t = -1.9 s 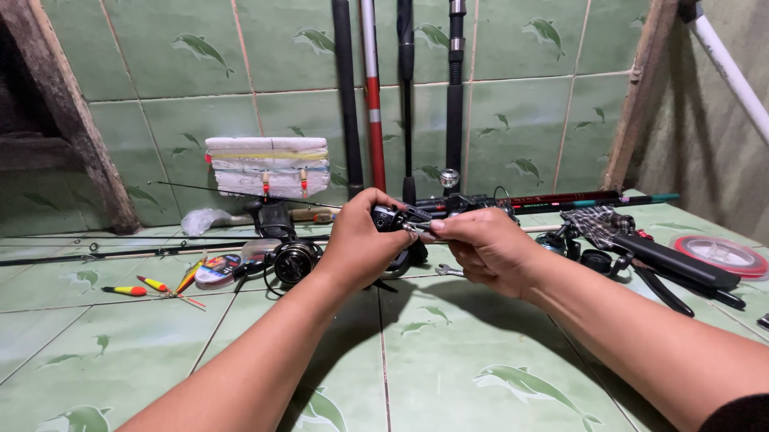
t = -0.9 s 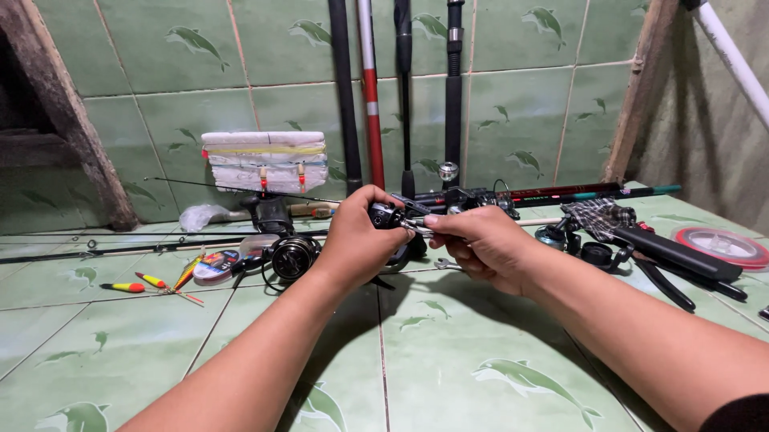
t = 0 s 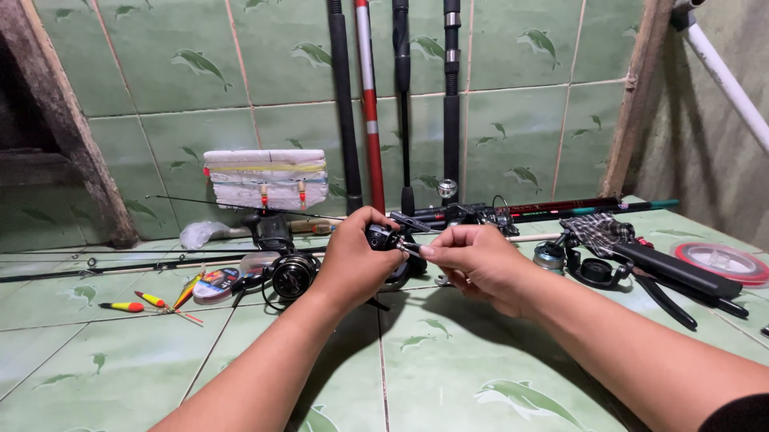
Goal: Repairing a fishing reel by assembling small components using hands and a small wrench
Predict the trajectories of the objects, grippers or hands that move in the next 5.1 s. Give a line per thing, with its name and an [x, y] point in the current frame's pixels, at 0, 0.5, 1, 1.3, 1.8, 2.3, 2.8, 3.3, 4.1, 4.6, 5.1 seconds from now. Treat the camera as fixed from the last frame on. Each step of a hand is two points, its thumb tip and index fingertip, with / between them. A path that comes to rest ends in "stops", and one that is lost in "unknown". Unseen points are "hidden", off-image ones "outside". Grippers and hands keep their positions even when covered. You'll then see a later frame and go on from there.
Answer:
black fishing reel body: [386, 241] [386, 242] [388, 242] [390, 246] [378, 242] [389, 227] [398, 221] [396, 220] [386, 234] [389, 234] [399, 213]
thin black screwdriver: [416, 248] [435, 254] [424, 249] [435, 244] [430, 229] [423, 277] [417, 277] [417, 280] hidden hidden [450, 253]
left hand: [404, 253]/[400, 231] [405, 257]/[404, 235] [400, 263]/[403, 231] [399, 257]/[400, 226] [363, 217]/[378, 219] [370, 203]/[371, 195] [383, 191]/[380, 195] [380, 189]/[381, 196] [372, 205]/[378, 219] [377, 210]/[383, 217] [385, 188]/[387, 182]
right hand: [427, 252]/[433, 257] [434, 240]/[436, 263] [437, 249]/[438, 253] [430, 260]/[430, 241] [432, 245]/[427, 236] [418, 246]/[413, 244] [419, 253]/[407, 240] [415, 254]/[410, 246] [468, 273]/[477, 282] [496, 255]/[505, 267] [433, 213]/[421, 203]

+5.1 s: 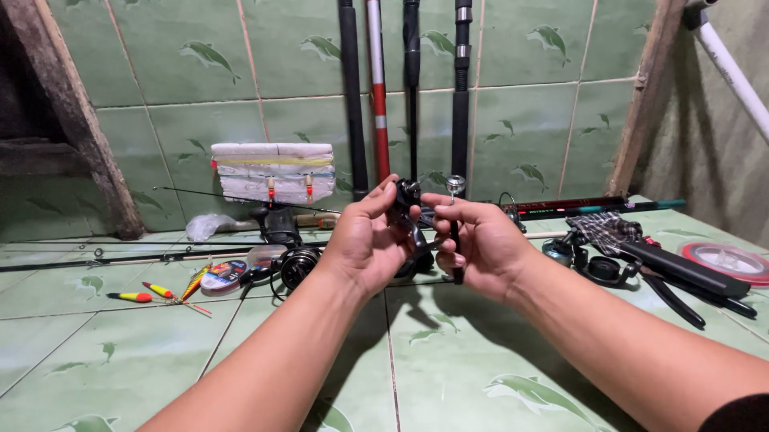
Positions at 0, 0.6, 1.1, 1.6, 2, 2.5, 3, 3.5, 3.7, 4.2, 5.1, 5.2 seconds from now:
black fishing reel body: [405, 208] [415, 207] [416, 207] [418, 208] [422, 207] [422, 208] [421, 207] [420, 207] [420, 207] [418, 208] [419, 216] [420, 214]
left hand: [391, 182]/[393, 175] [407, 179]/[403, 178] [408, 179]/[404, 179] [412, 180]/[408, 178] [417, 177]/[410, 175] [418, 178]/[411, 176] [417, 176]/[411, 174] [416, 176]/[409, 175] [417, 176]/[410, 175] [413, 177]/[408, 176] [420, 198]/[417, 193] [419, 194]/[417, 189]
right hand: [441, 208]/[428, 197] [450, 209]/[430, 193] [445, 212]/[431, 197] [447, 213]/[435, 197] [446, 215]/[433, 198] [445, 215]/[431, 196] [445, 212]/[430, 195] [447, 213]/[433, 196] [446, 212]/[433, 196] [449, 202]/[433, 196] [441, 206]/[439, 210] [440, 208]/[439, 213]

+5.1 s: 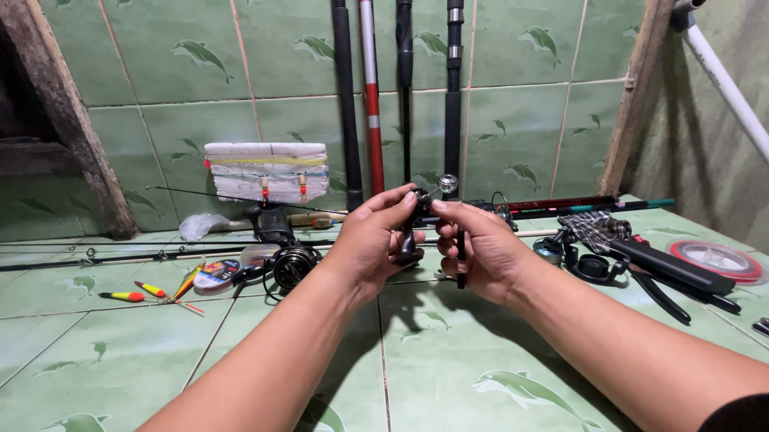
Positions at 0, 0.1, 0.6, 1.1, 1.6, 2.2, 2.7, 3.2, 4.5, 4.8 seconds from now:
black fishing reel body: [415, 214] [415, 212] [407, 215] [416, 223] [413, 225] [414, 229] [416, 225] [423, 222] stops
thin black screwdriver: [461, 252] [463, 252] [470, 234] hidden hidden hidden hidden hidden hidden hidden
left hand: [415, 196]/[412, 191] [414, 191]/[413, 187] [404, 192]/[402, 185] [420, 201]/[421, 202] [417, 199]/[421, 208] [420, 205]/[420, 211] [422, 209]/[414, 201] [434, 210]/[421, 201] [423, 206]/[409, 205] [428, 207]/[415, 205]
right hand: [437, 204]/[434, 207] [435, 206]/[435, 211] [461, 205]/[444, 199] [426, 225]/[426, 197] [435, 219]/[432, 197] [441, 220]/[432, 208] [447, 218]/[437, 215] [451, 217]/[445, 218] [457, 210]/[449, 211] [453, 216]/[446, 214]

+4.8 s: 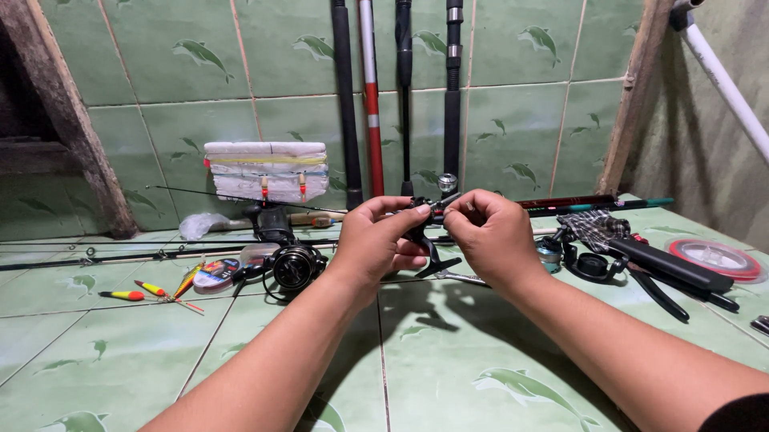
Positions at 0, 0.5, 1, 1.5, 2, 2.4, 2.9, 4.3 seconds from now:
black fishing reel body: [421, 224] [423, 229] [406, 218] [404, 217] [427, 247] [423, 281] [428, 289] [437, 285]
small metal reel bearing: hidden hidden [446, 240] [426, 272] [451, 281] hidden hidden hidden
left hand: [426, 210]/[414, 208] [428, 212]/[418, 211] [404, 199]/[400, 204] [400, 199]/[397, 199] [433, 229]/[434, 221] [425, 269]/[431, 271] [430, 276]/[431, 278] [655, 366]/[654, 357]
right hand: [451, 219]/[444, 217] [448, 224]/[447, 228] [455, 236]/[454, 248] [424, 283]/[423, 284] [453, 274]/[451, 274] [479, 259]/[484, 264] [478, 277]/[479, 275] [603, 252]/[610, 252]

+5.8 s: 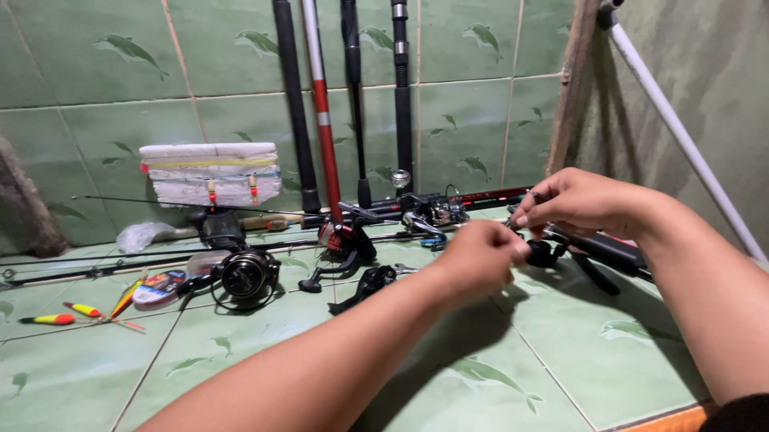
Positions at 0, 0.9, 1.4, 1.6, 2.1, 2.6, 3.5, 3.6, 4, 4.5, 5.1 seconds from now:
black fishing reel body: [373, 284] [373, 284] [373, 284] [373, 284] [369, 289] [361, 259] [365, 295] stops
small metal reel bearing: [512, 224] hidden hidden hidden [398, 279] [379, 245] [385, 240] [385, 239] [379, 238] stops
left hand: [522, 250]/[521, 260] [515, 233]/[518, 237] [425, 205]/[431, 198] [382, 226]/[391, 222] [370, 290]/[377, 262] [372, 264]/[368, 237] [356, 258]/[363, 250] [364, 248]/[370, 241] [371, 242]/[376, 244] [365, 232]/[377, 242] [365, 229]/[374, 245]
right hand: [531, 223]/[521, 230] [532, 235]/[528, 233] [458, 222]/[453, 220] [417, 266]/[424, 265] [406, 282]/[412, 286] [390, 249]/[395, 256] [402, 242]/[397, 234] [399, 245]/[394, 236] [386, 248]/[383, 241] [386, 239]/[379, 239] [383, 239]/[375, 232]

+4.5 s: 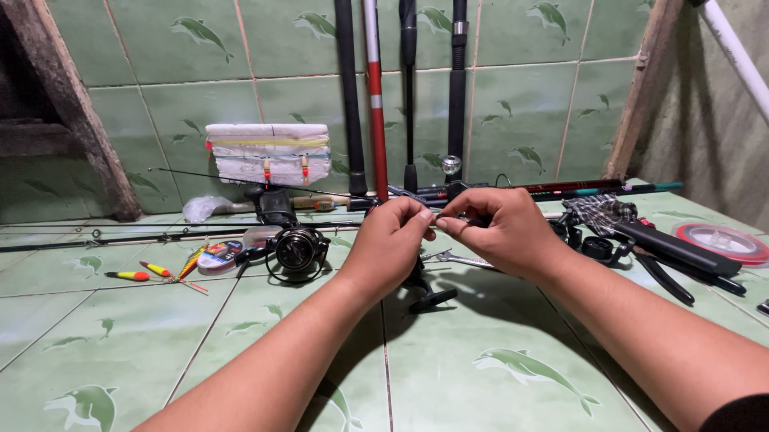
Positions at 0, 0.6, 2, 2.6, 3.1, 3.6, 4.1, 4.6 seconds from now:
black fishing reel body: [419, 281] [419, 281] [419, 281] [419, 281] [419, 281] [429, 273] [414, 224] [405, 215]
thin black screwdriver: hidden hidden hidden [628, 214] hidden hidden hidden [445, 212]
left hand: [425, 213]/[436, 224] [425, 210]/[433, 227] [528, 205]/[533, 202] [574, 229]/[585, 225] [464, 217]/[473, 215] [432, 271]/[426, 251] [436, 239]/[425, 218] [428, 225]/[415, 208]
right hand: [447, 222]/[440, 221] [444, 222]/[436, 214] [597, 207]/[592, 199] [613, 236]/[610, 236] [531, 208]/[519, 212] [456, 253]/[459, 265] [460, 224]/[455, 222] [460, 219]/[441, 212]

